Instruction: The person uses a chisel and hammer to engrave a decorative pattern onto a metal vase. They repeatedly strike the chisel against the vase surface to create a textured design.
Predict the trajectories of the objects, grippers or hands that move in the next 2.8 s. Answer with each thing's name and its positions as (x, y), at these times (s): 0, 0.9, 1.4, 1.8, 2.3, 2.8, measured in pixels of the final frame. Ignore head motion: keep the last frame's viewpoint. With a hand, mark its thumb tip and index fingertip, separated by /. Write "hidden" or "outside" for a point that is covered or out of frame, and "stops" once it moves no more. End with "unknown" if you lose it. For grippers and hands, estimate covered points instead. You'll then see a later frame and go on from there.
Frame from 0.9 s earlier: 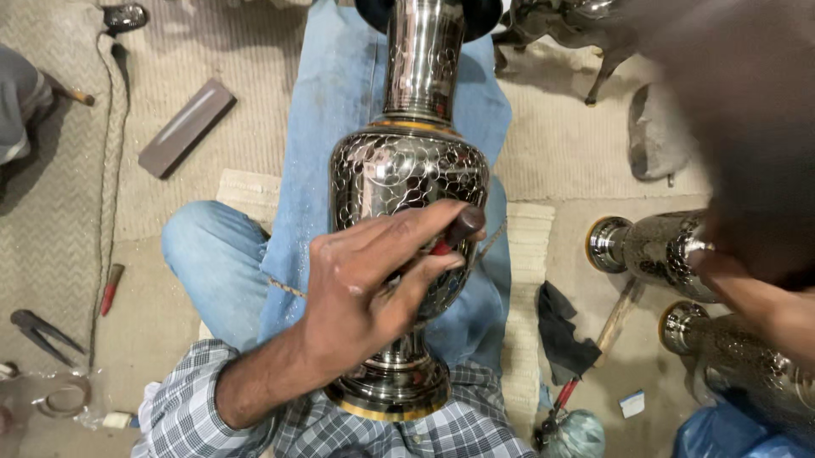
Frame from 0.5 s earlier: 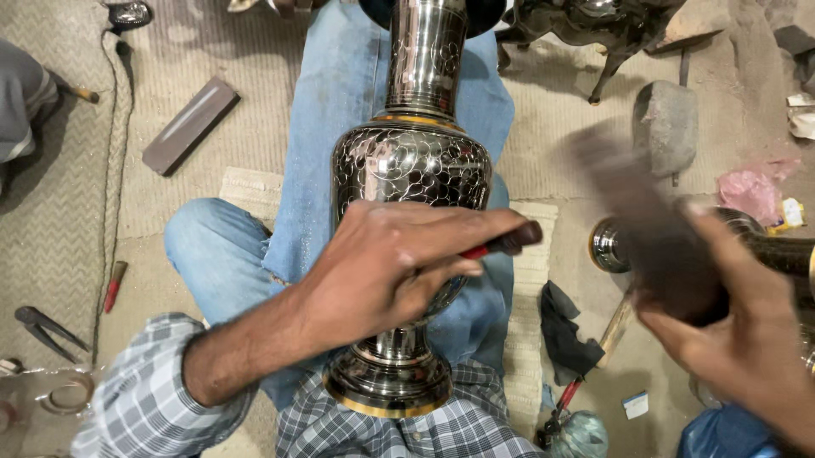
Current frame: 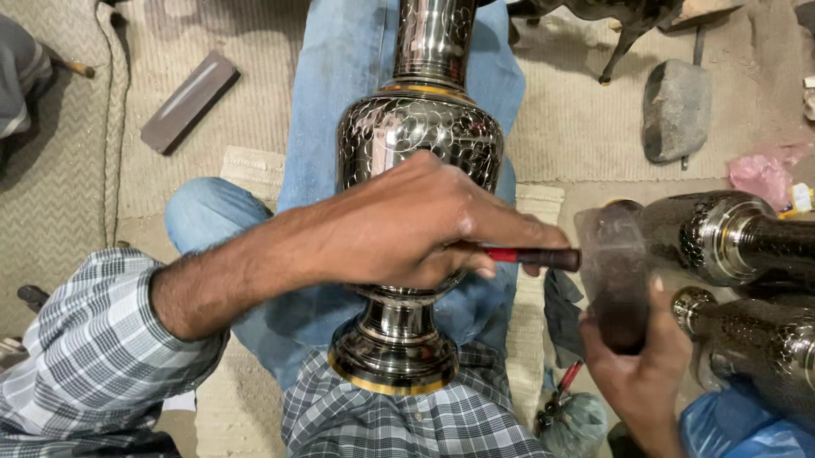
red chisel with dark handle: (525, 257) (510, 299) (481, 207) (490, 221) (462, 211) (404, 233)
dark wooden block mallet: (616, 277) (682, 354) (625, 260) (626, 217) (650, 131) (538, 188)
left hand: (502, 270)/(564, 242) (478, 304)/(558, 306) (474, 236)/(505, 173) (465, 243)/(502, 188) (456, 230)/(471, 169) (420, 237)/(395, 186)
right hand: (583, 322)/(639, 288) (580, 334)/(617, 333) (602, 304)/(658, 269) (629, 283)/(717, 190) (660, 265)/(675, 151) (690, 254)/(627, 129)

